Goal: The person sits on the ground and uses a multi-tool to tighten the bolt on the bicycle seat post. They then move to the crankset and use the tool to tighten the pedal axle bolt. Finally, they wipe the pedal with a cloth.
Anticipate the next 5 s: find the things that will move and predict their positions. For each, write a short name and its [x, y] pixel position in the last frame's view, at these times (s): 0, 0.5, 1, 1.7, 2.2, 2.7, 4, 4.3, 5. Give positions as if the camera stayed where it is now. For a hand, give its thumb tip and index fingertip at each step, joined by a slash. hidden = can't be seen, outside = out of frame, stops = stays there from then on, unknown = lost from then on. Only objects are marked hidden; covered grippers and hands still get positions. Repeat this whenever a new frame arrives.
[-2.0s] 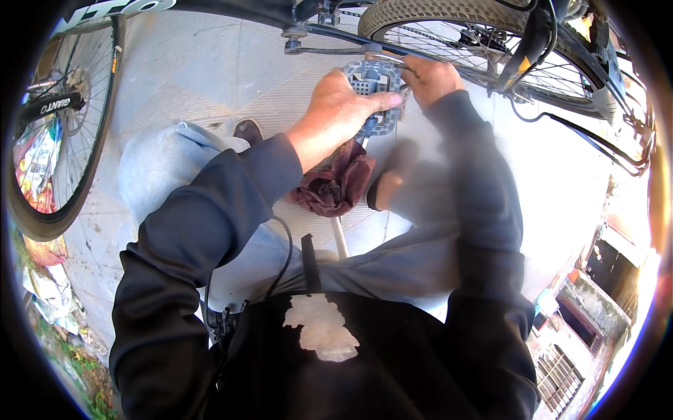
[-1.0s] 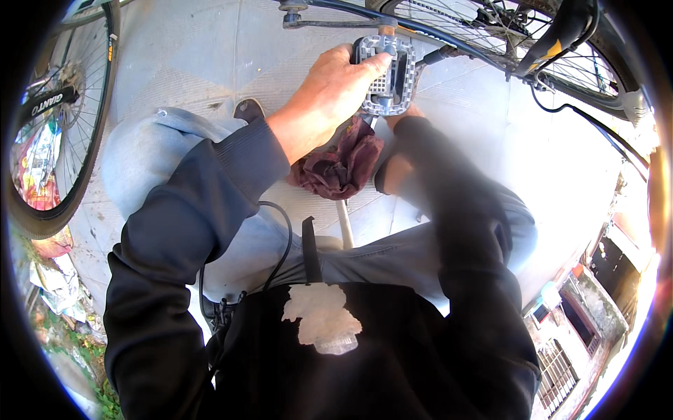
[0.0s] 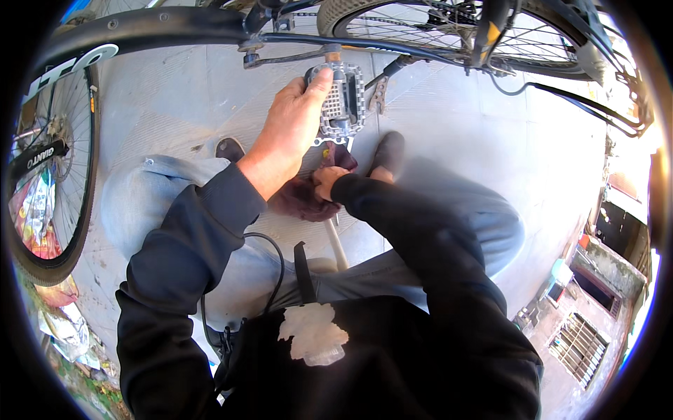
gray bicycle pedal: [339, 99] [333, 95] [332, 91] [332, 91] [332, 91] [334, 84] [336, 95] [338, 98] [292, 93]
maroon cloth: [313, 191] [258, 341] [432, 313] [417, 175] [401, 159] [402, 160] [382, 105] [415, 100] [451, 99]
left hand: [326, 67]/[334, 94] [311, 70]/[335, 92] [332, 155]/[331, 139] [373, 182]/[367, 109] [306, 89]/[318, 60] [349, 87]/[336, 79] [349, 95]/[332, 85] [352, 96]/[330, 80] [317, 90]/[304, 76]
right hand: [317, 189]/[316, 183] [380, 148]/[372, 144] [443, 81]/[438, 83] [448, 79]/[431, 58] [397, 102]/[404, 67] [390, 67]/[378, 67] [345, 57]/[359, 48] [341, 69]/[346, 49] [307, 67]/[321, 56]

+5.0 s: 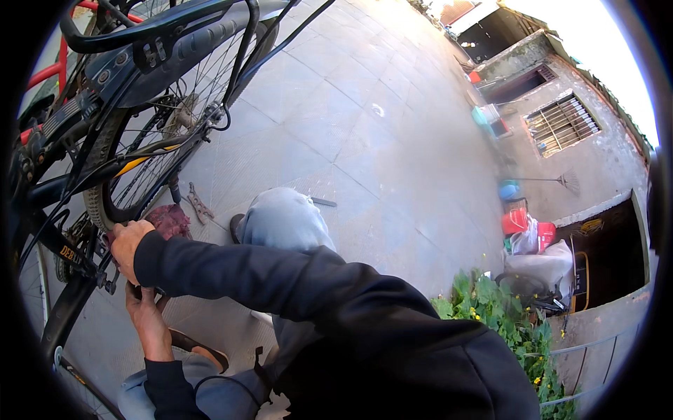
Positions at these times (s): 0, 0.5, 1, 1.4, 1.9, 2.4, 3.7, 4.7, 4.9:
gray bicycle pedal: [137, 291] [138, 289] [135, 290] [134, 290] [132, 290] [147, 280] stops
maroon cloth: [164, 223] [166, 222] [165, 223] [166, 225] [167, 228] [113, 242] [156, 240] [175, 288] [176, 289]
left hand: [143, 276]/[138, 268] [143, 275]/[139, 266] [139, 276]/[136, 268] [138, 276]/[136, 267] [138, 275]/[137, 267] [140, 275]/[143, 267] [126, 282]/[139, 259] [127, 276]/[146, 257] [126, 274]/[146, 258]
right hand: [128, 268]/[128, 252] [126, 262]/[125, 248] [119, 262]/[122, 248] [124, 263]/[123, 251] [119, 263]/[124, 247] [118, 244]/[129, 237] [133, 260]/[125, 245] [137, 275]/[131, 262] [124, 265]/[122, 251]

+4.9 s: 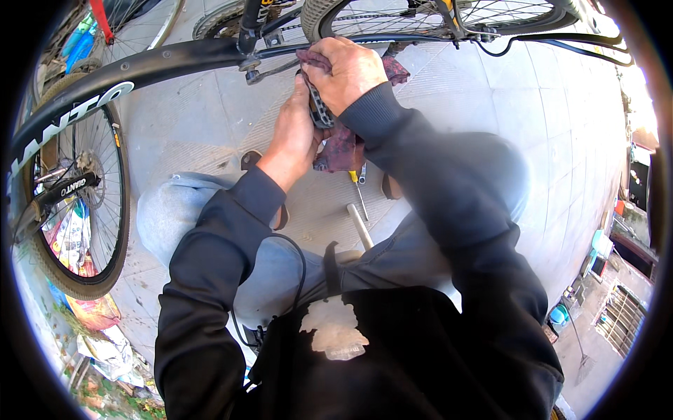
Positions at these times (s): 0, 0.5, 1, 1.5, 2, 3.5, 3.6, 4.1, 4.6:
gray bicycle pedal: [319, 103] [321, 100] [325, 98] [325, 105] [324, 90] [326, 93] [325, 94] [329, 93] [331, 95]
maroon cloth: [345, 131] [349, 130] [345, 133] [348, 136] [364, 171] [354, 140] [353, 131] [368, 126] [356, 100]
right hand: [310, 66]/[317, 53] [316, 65]/[321, 53] [320, 65]/[323, 50] [317, 76]/[320, 61] [339, 121]/[339, 107] [351, 105]/[347, 87] [346, 86]/[344, 68] [365, 86]/[366, 75] [347, 77]/[342, 63]

